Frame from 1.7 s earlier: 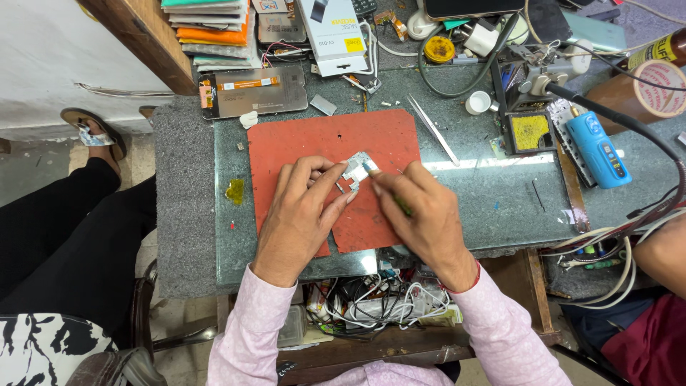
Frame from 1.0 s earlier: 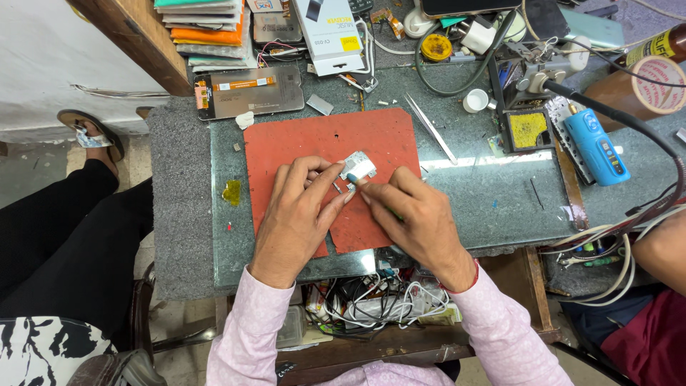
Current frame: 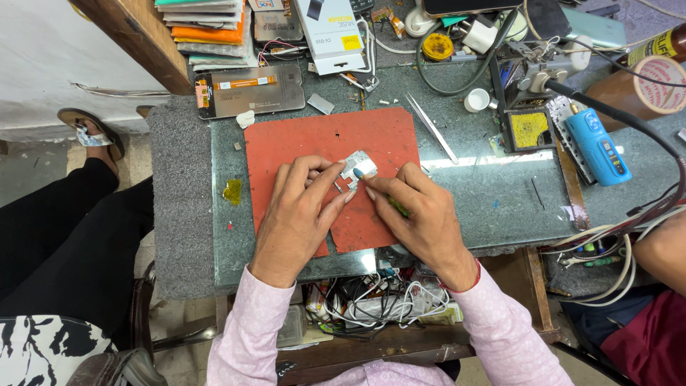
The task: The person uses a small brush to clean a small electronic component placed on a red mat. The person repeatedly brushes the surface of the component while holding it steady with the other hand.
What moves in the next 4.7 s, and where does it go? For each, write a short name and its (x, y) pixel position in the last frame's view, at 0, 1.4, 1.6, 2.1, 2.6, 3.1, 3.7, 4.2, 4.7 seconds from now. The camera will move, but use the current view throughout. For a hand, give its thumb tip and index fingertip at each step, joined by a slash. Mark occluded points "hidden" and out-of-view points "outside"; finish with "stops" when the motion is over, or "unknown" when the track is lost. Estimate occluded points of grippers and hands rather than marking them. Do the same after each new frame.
small green brush with blue bristles: (393, 203) (389, 210) (398, 198) (393, 205) (406, 193) (404, 194) (396, 195) (401, 197) (394, 203)
right hand: (373, 194)/(370, 176) (371, 198)/(367, 179) (377, 189)/(375, 172) (371, 196)/(369, 179) (385, 180)/(387, 161) (385, 182)/(385, 164) (376, 187)/(373, 170) (383, 185)/(381, 169) (377, 191)/(374, 175)

